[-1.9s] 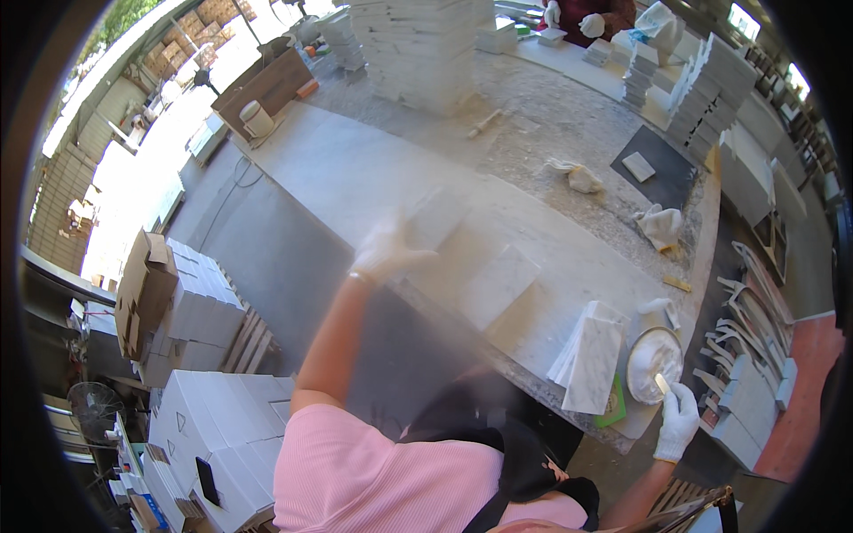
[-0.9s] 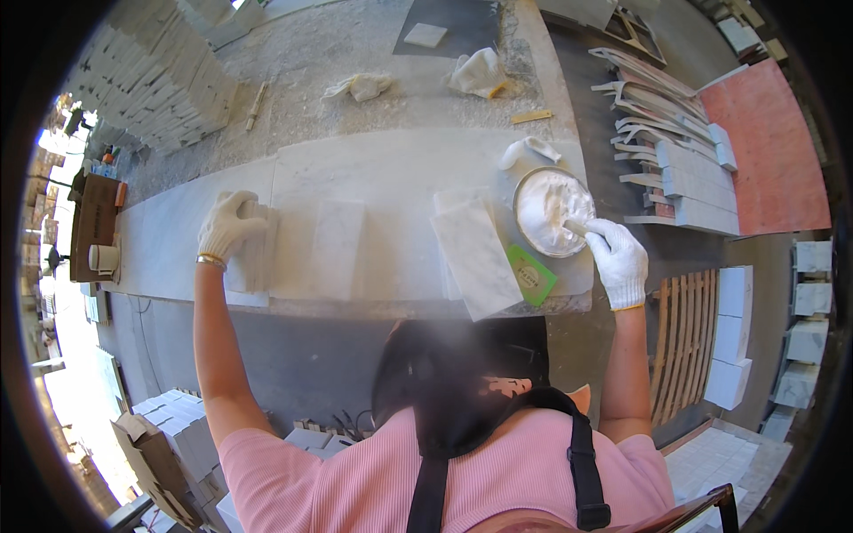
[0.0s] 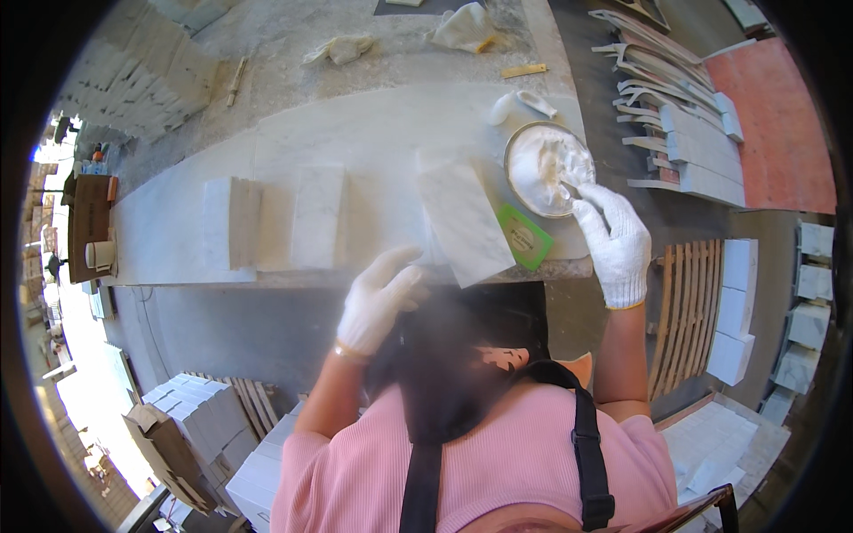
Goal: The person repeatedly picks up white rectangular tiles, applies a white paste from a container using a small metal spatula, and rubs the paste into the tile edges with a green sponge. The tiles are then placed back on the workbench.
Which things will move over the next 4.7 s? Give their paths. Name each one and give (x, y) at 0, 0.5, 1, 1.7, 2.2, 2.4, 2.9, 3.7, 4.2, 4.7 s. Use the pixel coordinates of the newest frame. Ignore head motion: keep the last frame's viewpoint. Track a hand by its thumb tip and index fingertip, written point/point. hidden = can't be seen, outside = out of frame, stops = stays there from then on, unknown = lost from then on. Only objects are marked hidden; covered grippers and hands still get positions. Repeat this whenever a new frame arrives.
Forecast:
white marble tile: (465, 224) (455, 232) (213, 219) (206, 219) stops
white marble tile: hidden hidden (456, 202) (456, 202) (456, 202) (456, 202) (454, 214) (448, 235) (441, 275) (447, 285)
left hand: (415, 268)/(414, 252) (439, 274)/(423, 238) (189, 239)/(186, 221) (425, 252)/(434, 208) (462, 286)/(474, 248) (422, 307)/(426, 279) (420, 278)/(424, 247) (409, 261)/(430, 262) (430, 285)/(434, 267) (433, 297)/(433, 273)
right hand: (578, 208)/(583, 187) (488, 279)/(493, 236) (514, 259)/(516, 229) (506, 256)/(504, 232) (514, 260)/(511, 237) (504, 259)/(498, 230) (503, 271)/(491, 248) (478, 274)/(477, 287) (468, 322)/(467, 311) (506, 228)/(499, 228)

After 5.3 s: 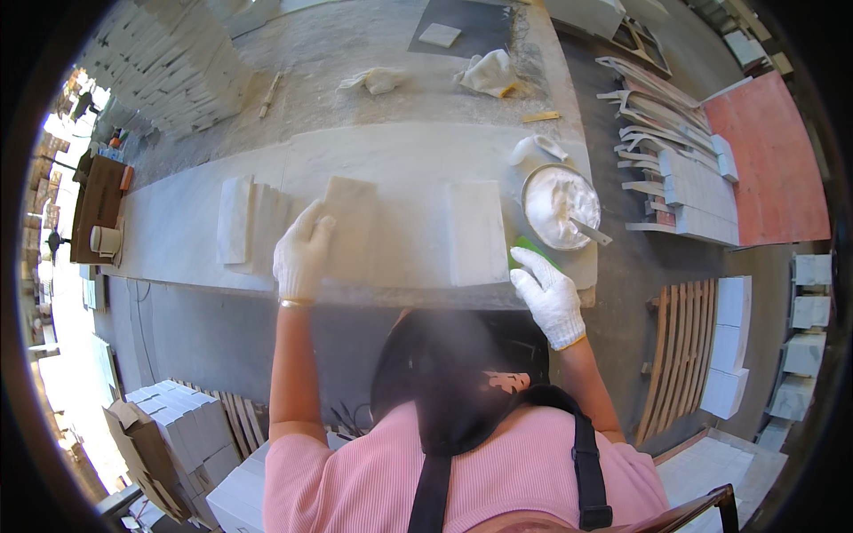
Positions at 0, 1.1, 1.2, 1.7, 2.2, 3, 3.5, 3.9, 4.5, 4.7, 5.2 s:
white marble tile: (477, 232) (472, 238) (469, 244) (413, 249) (343, 221) stops
left hand: (327, 221)/(317, 204) (447, 267)/(447, 277) (446, 274)/(444, 284) (380, 289)/(384, 289) (308, 251)/(293, 240) (483, 269)/(491, 226) (435, 287)/(434, 262) (436, 286)/(444, 271) (448, 262)/(444, 252) (443, 268)/(444, 256) (436, 277)/(432, 255)
right hand: (516, 274)/(516, 254) (502, 303)/(495, 282) (501, 307)/(492, 289) (512, 295)/(502, 280) (516, 284)/(515, 263) (515, 295)/(517, 264) (507, 301)/(506, 267) (506, 305)/(502, 272) (499, 307)/(493, 280) (499, 305)/(492, 278) (499, 311)/(491, 285)

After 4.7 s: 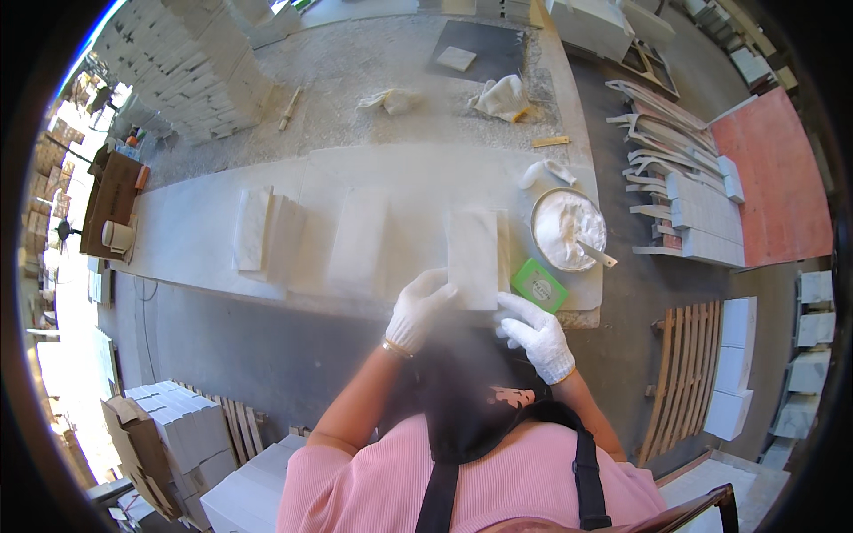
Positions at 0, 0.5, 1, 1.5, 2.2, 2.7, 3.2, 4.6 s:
white marble tile: (472, 259) (475, 265) (361, 228) (359, 229) (359, 229) (359, 229) (359, 229) hidden
white marble tile: hidden hidden (477, 257) (477, 257) (475, 272) (507, 315) (510, 318) (350, 232)
left hand: (454, 286)/(455, 274) (447, 294)/(443, 273) (337, 246)/(338, 236) (437, 284)/(436, 266) (453, 278)/(456, 273) (484, 323)/(487, 314) (483, 323)/(485, 316) (454, 285)/(448, 271)
right hand: (506, 323)/(501, 297) (507, 329)/(499, 304) (517, 319)/(514, 292) (510, 316)/(511, 288) (504, 318)/(503, 296) (543, 293)/(533, 284) (558, 283)/(540, 279) (505, 323)/(504, 300)

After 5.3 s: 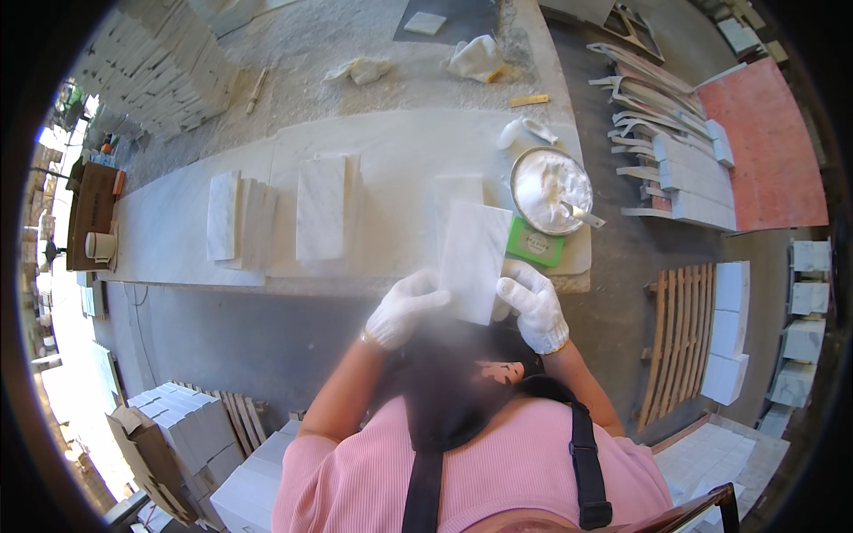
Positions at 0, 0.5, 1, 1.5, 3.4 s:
white marble tile: (473, 263) (486, 284) (429, 255) (311, 196) (308, 199)
white marble tile: (456, 197) (456, 197) (456, 197) (456, 197) (478, 311)
left hand: (449, 292)/(453, 285) (458, 290)/(465, 280) (403, 244)/(406, 227) (287, 184)/(277, 174) (468, 303)/(476, 285)
right hand: (498, 281)/(488, 273) (506, 296)/(499, 285) (529, 267)/(513, 264) (501, 283)/(498, 261) (546, 237)/(540, 220)

